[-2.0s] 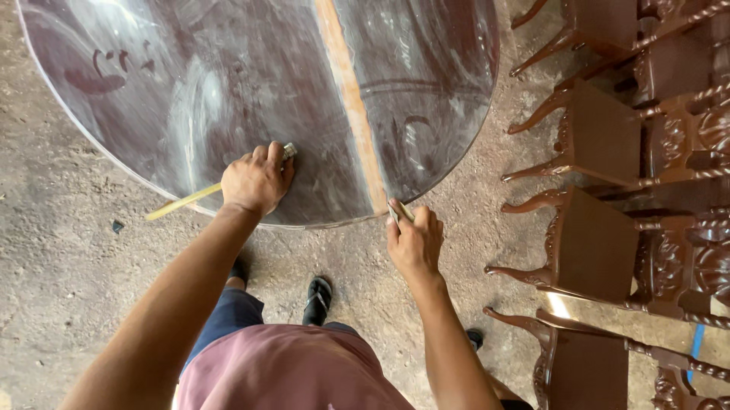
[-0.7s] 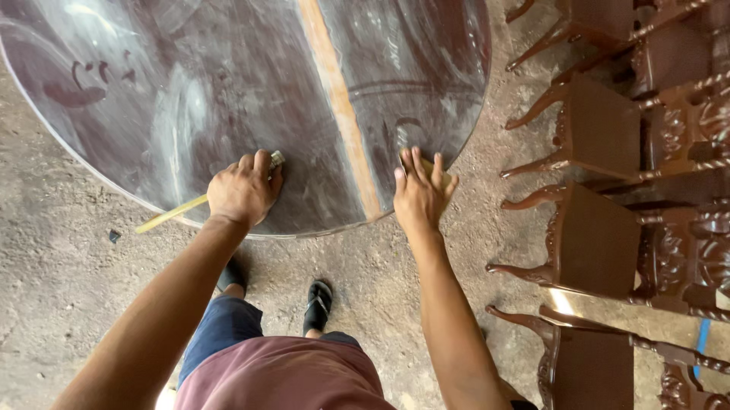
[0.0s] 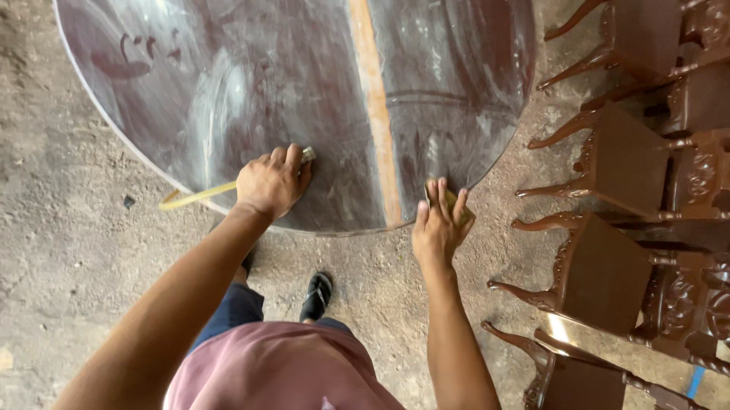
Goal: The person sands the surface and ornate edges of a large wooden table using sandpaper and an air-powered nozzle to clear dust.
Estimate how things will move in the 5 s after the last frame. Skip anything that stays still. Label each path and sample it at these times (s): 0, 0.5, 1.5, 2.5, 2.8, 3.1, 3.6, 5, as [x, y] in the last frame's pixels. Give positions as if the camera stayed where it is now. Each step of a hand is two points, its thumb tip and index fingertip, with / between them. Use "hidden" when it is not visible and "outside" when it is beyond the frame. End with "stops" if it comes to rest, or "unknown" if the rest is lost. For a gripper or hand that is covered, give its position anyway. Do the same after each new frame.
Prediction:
metal air nozzle with yellow hose: [306, 156] [305, 159] [309, 160] outside outside outside outside hidden
folded piece of sandpaper: [448, 200] [393, 232] [333, 229] [304, 352] [263, 332] [211, 229] [185, 64] outside
left hand: [307, 165]/[291, 160] [306, 163]/[290, 158] [310, 164]/[292, 162] outside outside outside outside outside
right hand: [421, 195]/[428, 176] [372, 229]/[381, 209] [307, 241]/[286, 234] [307, 333]/[323, 337] [260, 311]/[286, 314] [222, 202]/[235, 196] [166, 65]/[161, 24] outside

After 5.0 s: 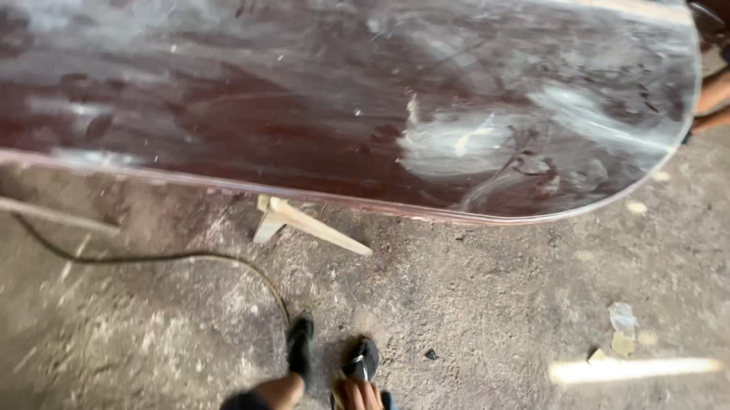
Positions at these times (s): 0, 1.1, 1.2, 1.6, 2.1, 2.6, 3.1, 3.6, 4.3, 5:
folded piece of sandpaper: [349, 394] [433, 235] [429, 231] [432, 220] [453, 263] [435, 235] [429, 226] [425, 230] [416, 230] [420, 235]
left hand: [309, 349]/[303, 353] [363, 188]/[348, 178] stops
right hand: [349, 362]/[357, 339] [418, 238]/[433, 224] [415, 235]/[431, 225] [420, 223]/[433, 217] [442, 258]/[453, 249] [432, 233]/[426, 235] [417, 233]/[431, 220] [419, 231]/[429, 224] [410, 231]/[420, 224] [418, 235]/[431, 229]

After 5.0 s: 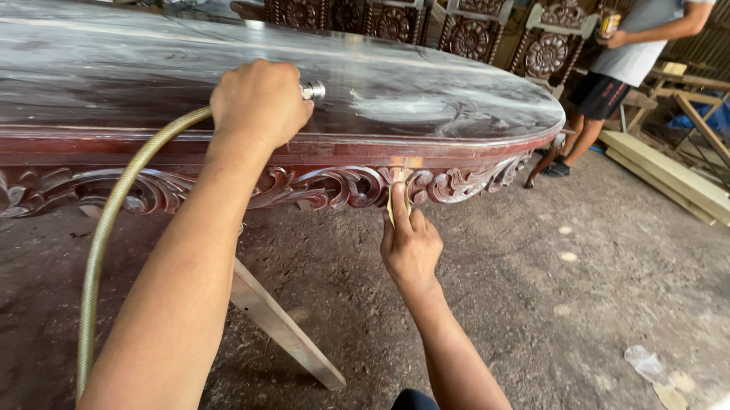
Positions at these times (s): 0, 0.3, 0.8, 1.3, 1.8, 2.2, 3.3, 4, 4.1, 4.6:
metal air nozzle with yellow hose: [310, 91] [308, 90] [301, 87] [299, 83] [298, 79] [286, 58] [332, 311] [333, 319] [323, 317] [310, 204]
folded piece of sandpaper: [398, 200] [356, 190] [406, 188] [415, 207] [391, 194] [381, 245] [349, 283] [348, 290] [346, 289] [398, 237]
left hand: [305, 107]/[288, 98] [302, 108]/[284, 101] [300, 102]/[279, 93] [300, 101]/[278, 87] [298, 96]/[274, 86] [287, 74]/[263, 61] [332, 313]/[327, 277] [329, 316]/[325, 279] [327, 314]/[327, 284] [300, 206]/[296, 197]
right hand: [397, 211]/[407, 178] [371, 194]/[376, 166] [406, 192]/[407, 168] [405, 201]/[397, 215] [384, 207]/[392, 181] [377, 254]/[379, 253] [381, 286]/[382, 281] [361, 286]/[357, 282] [356, 286]/[358, 279] [386, 228]/[389, 224]

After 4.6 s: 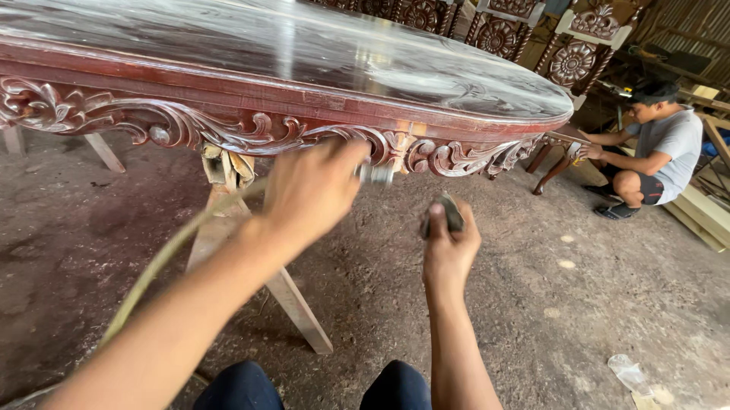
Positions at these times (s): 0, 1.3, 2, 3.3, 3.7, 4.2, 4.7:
metal air nozzle with yellow hose: [372, 173] [402, 68] [402, 74] [399, 303] [392, 282] [402, 282] [408, 268]
folded piece of sandpaper: [443, 216] [442, 188] [408, 183] [426, 319] [420, 286] [409, 270] [429, 263]
left hand: [362, 174]/[359, 165] [392, 75]/[374, 72] [381, 72]/[372, 77] [410, 326]/[421, 277] [388, 288]/[383, 284] [404, 290]/[392, 264] [403, 266]/[403, 258]
right hand: [433, 207]/[434, 204] [432, 169]/[434, 172] [406, 175]/[414, 176] [415, 284]/[414, 282] [424, 290]/[422, 272] [430, 272]/[423, 265] [437, 264]/[425, 262]

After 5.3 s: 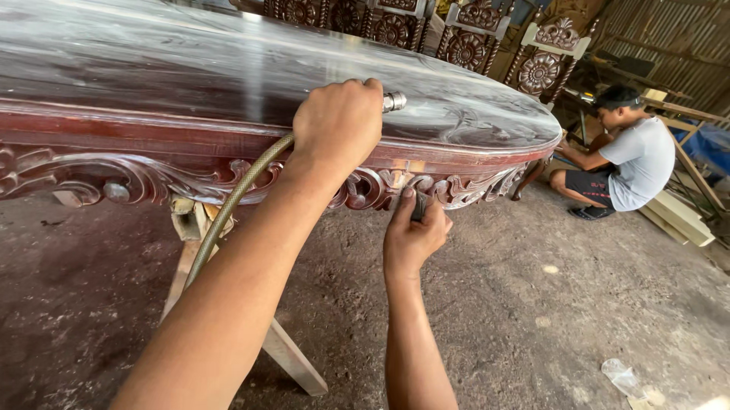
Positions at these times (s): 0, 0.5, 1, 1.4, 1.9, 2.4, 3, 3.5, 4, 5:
metal air nozzle with yellow hose: [391, 101] [401, 92] [397, 94] [397, 95] [402, 99] [406, 99] [412, 104] [404, 100] [394, 106] [386, 105]
folded piece of sandpaper: [417, 205] [416, 203] [413, 205] [404, 224] [412, 212] [407, 207] [398, 199] [412, 212] [404, 196] [381, 201]
left hand: [364, 102]/[360, 105] [372, 92]/[364, 102] [367, 98]/[364, 104] [367, 101]/[367, 100] [384, 112]/[378, 102] [382, 109]/[379, 107] [385, 110]/[387, 102] [381, 110]/[376, 102] [361, 108]/[367, 106] [350, 108]/[357, 108]
right hand: [410, 191]/[416, 198] [413, 186]/[419, 194] [415, 185]/[417, 197] [405, 204]/[410, 206] [412, 204]/[416, 196] [409, 215]/[406, 210] [412, 198]/[408, 194] [409, 196]/[412, 201] [410, 194]/[406, 179] [392, 199]/[384, 188]

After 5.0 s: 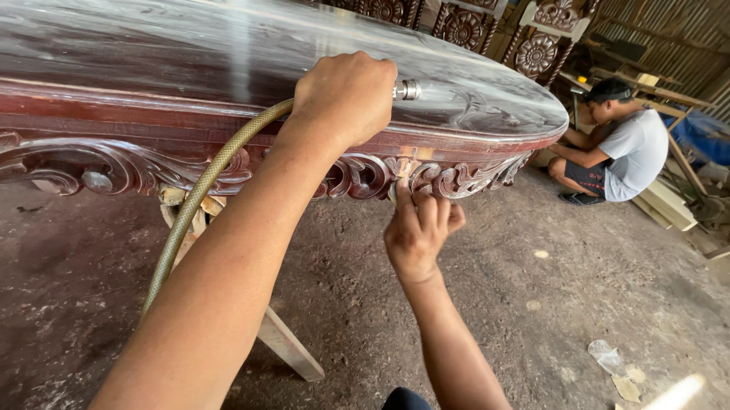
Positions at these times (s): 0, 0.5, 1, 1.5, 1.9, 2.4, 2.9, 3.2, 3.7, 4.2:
metal air nozzle with yellow hose: [404, 90] [407, 90] [404, 91] [402, 91] [400, 90] [403, 100] [368, 116] hidden hidden hidden
folded piece of sandpaper: [397, 190] [414, 179] [407, 178] [418, 190] [413, 191] [434, 223] [497, 351] [687, 362] hidden outside
left hand: [367, 94]/[373, 94] [368, 101]/[370, 107] [368, 98]/[374, 97] [365, 99]/[371, 98] [365, 98]/[371, 97] [376, 100]/[373, 103] [346, 116]/[341, 93] unknown
right hand: [407, 188]/[400, 176] [427, 173]/[416, 161] [421, 178]/[412, 168] [421, 189]/[420, 182] [425, 191]/[421, 187] [420, 214]/[429, 225] [491, 328]/[502, 321] [644, 336]/[668, 312] unknown

